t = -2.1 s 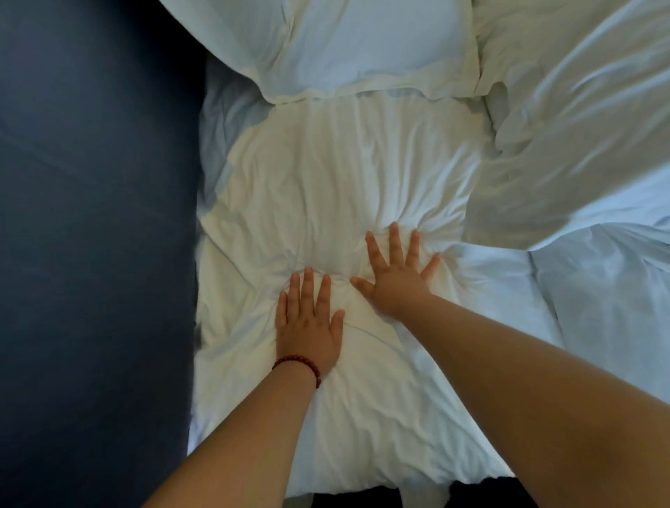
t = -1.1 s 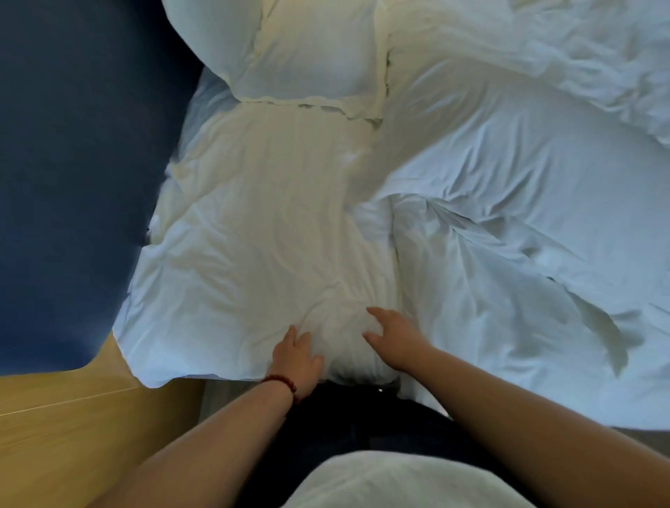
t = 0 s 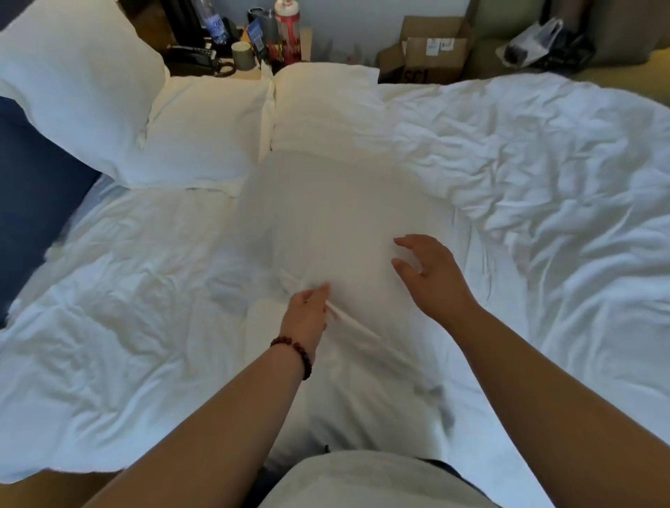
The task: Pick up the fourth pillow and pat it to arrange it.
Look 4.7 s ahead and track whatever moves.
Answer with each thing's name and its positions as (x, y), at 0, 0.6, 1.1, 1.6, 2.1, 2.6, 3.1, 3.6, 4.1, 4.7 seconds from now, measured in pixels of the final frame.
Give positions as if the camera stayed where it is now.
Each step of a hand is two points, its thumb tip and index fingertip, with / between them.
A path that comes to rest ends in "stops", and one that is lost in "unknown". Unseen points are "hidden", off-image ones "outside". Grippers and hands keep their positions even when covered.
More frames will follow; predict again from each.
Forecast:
white pillow with flanged case: (372, 267) (366, 254) (351, 255) (237, 250) (190, 258) (241, 231) (267, 213) (268, 207) (266, 205) (261, 228)
left hand: (328, 282)/(319, 292) (330, 205)/(304, 256) (306, 208)/(281, 232) (100, 149)/(110, 173) (78, 173)/(92, 180) (122, 148)/(146, 149) (194, 208)/(214, 232) (205, 212)/(237, 226) (202, 223)/(229, 236) (185, 228)/(213, 258)
right hand: (395, 260)/(396, 243) (387, 192)/(398, 183) (348, 190)/(358, 172) (165, 181)/(185, 137) (65, 231)/(125, 168) (160, 187)/(171, 136) (221, 145)/(231, 114) (243, 164)/(260, 123) (245, 152)/(258, 114) (221, 174)/(248, 154)

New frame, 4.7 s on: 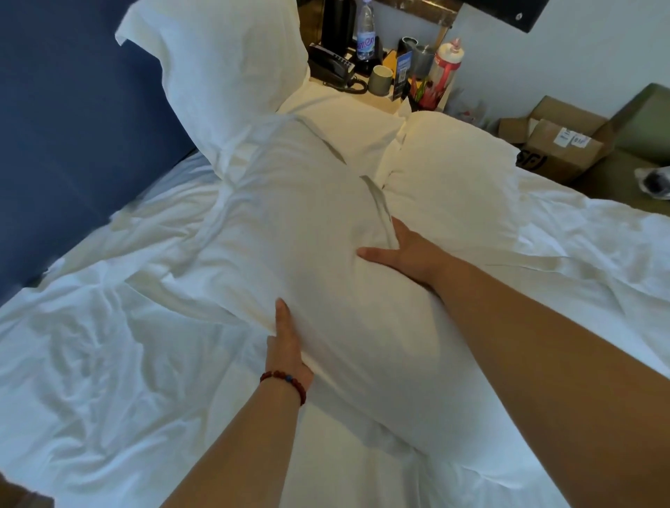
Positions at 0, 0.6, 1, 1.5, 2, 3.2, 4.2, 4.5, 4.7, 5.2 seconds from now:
white pillow with flanged case: (351, 299) (345, 286) (301, 290) (113, 324) outside outside (68, 219) (100, 221) (85, 225) (128, 241)
left hand: (284, 291)/(286, 314) (291, 278)/(300, 293) (236, 306)/(245, 303) outside outside outside (146, 226)/(158, 187) (152, 213)/(170, 193) (175, 219)/(197, 192) (189, 240)/(201, 208)
right hand: (354, 248)/(378, 218) (365, 231)/(380, 214) (350, 219)/(351, 196) (186, 212)/(216, 186) outside/(9, 69) (34, 247)/(77, 192) (176, 262)/(214, 233) (180, 256)/(212, 226) (215, 271)/(260, 251) (283, 281)/(305, 301)

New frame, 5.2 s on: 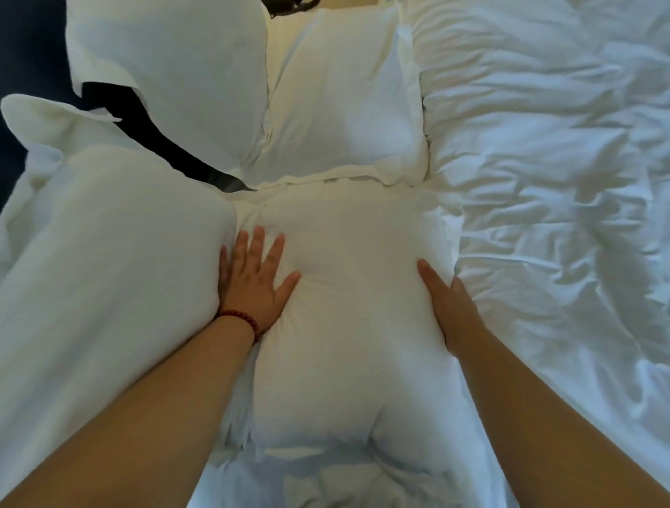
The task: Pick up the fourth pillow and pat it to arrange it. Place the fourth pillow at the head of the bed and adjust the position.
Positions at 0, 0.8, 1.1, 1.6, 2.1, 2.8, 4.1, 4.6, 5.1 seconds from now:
white pillow with flanged case: (241, 309) (263, 299) (272, 292) (264, 303) (258, 321) (233, 328) (210, 351) (192, 365) (97, 405)
left hand: (296, 273)/(277, 233) (320, 257)/(299, 225) (320, 254)/(302, 226) (366, 315)/(341, 272) (374, 319)/(348, 279) (367, 385)/(347, 334) (247, 471)/(229, 462) (224, 500)/(174, 503) outside
right hand: (420, 261)/(436, 265) (395, 239)/(435, 238) (394, 238)/(440, 236) (462, 346)/(474, 364) (487, 413)/(492, 434) (497, 449)/(507, 433) (333, 461)/(309, 394) (307, 473)/(277, 397) (182, 460)/(96, 406)

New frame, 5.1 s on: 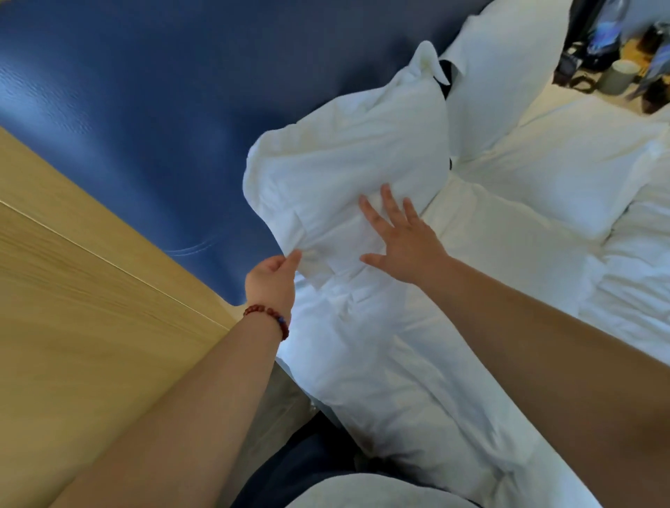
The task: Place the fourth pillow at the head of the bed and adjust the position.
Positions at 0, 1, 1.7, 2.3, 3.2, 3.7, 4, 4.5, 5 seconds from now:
left hand: (297, 248)/(292, 266) (335, 172)/(355, 158) (315, 198)/(286, 174) (331, 200)/(300, 173) (272, 199)/(276, 205) (252, 220)/(255, 226) (246, 220)/(252, 232) (222, 254)/(235, 257) (201, 233)/(207, 221)
right hand: (359, 257)/(366, 196) (333, 181)/(330, 148) (335, 169)/(333, 162) (363, 161)/(364, 144) (345, 172)/(341, 156) (310, 181)/(316, 169) (323, 180)/(329, 170) (333, 185)/(336, 170) (348, 193)/(348, 170)

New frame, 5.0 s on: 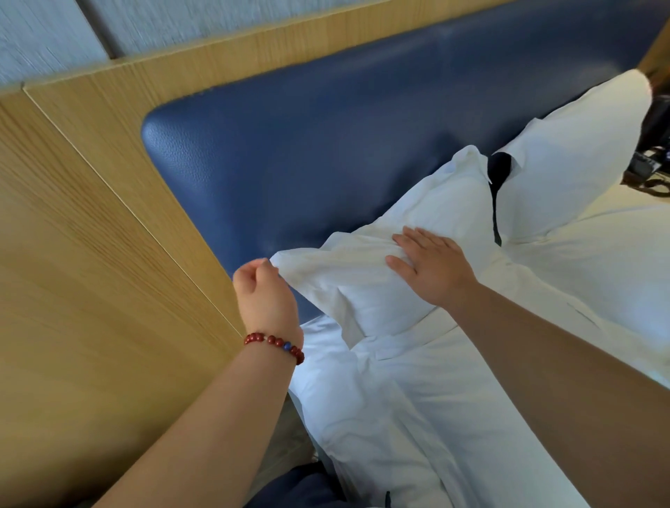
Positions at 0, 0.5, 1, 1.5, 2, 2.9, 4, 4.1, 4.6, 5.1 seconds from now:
white pillow with flanged case: (414, 267) (405, 261) (405, 257) (419, 249) (434, 246) (435, 252) (426, 256) (424, 263) (417, 260) (421, 271)
left hand: (263, 268)/(270, 259) (406, 229)/(399, 211) (423, 199)/(414, 182) (433, 195)/(420, 168) (456, 174)/(451, 181) (431, 171)/(430, 176) (462, 210)/(445, 182) (462, 212)/(448, 186) (440, 240)/(418, 214) (474, 236)/(419, 212)
right hand: (392, 255)/(396, 235) (419, 223)/(414, 210) (447, 182)/(443, 168) (487, 142)/(484, 147) (510, 128)/(503, 147) (531, 145)/(528, 152) (460, 192)/(457, 178) (484, 189)/(487, 181) (472, 293)/(489, 283) (466, 286)/(478, 281)

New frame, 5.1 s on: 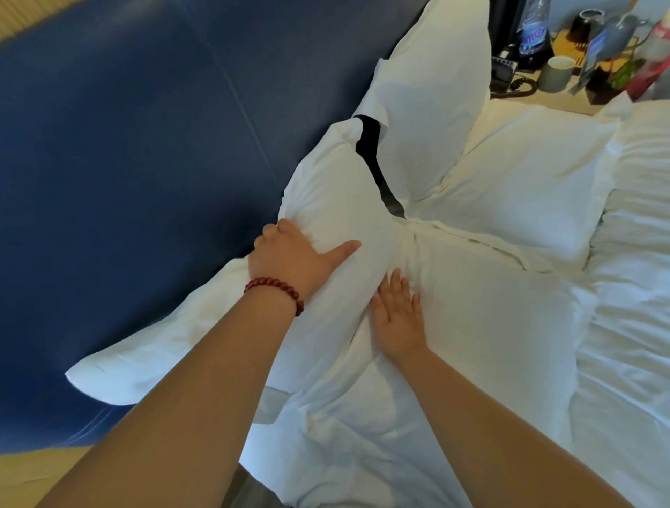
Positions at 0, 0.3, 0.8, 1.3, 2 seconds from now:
left hand: (356, 243)/(287, 229) (345, 219)/(288, 218) (347, 245)/(300, 206) (343, 258)/(299, 212) (355, 393)/(347, 356)
right hand: (376, 291)/(389, 273) (362, 244)/(338, 249) (374, 287)/(390, 267) (385, 264)/(384, 256) (419, 354)/(432, 319)

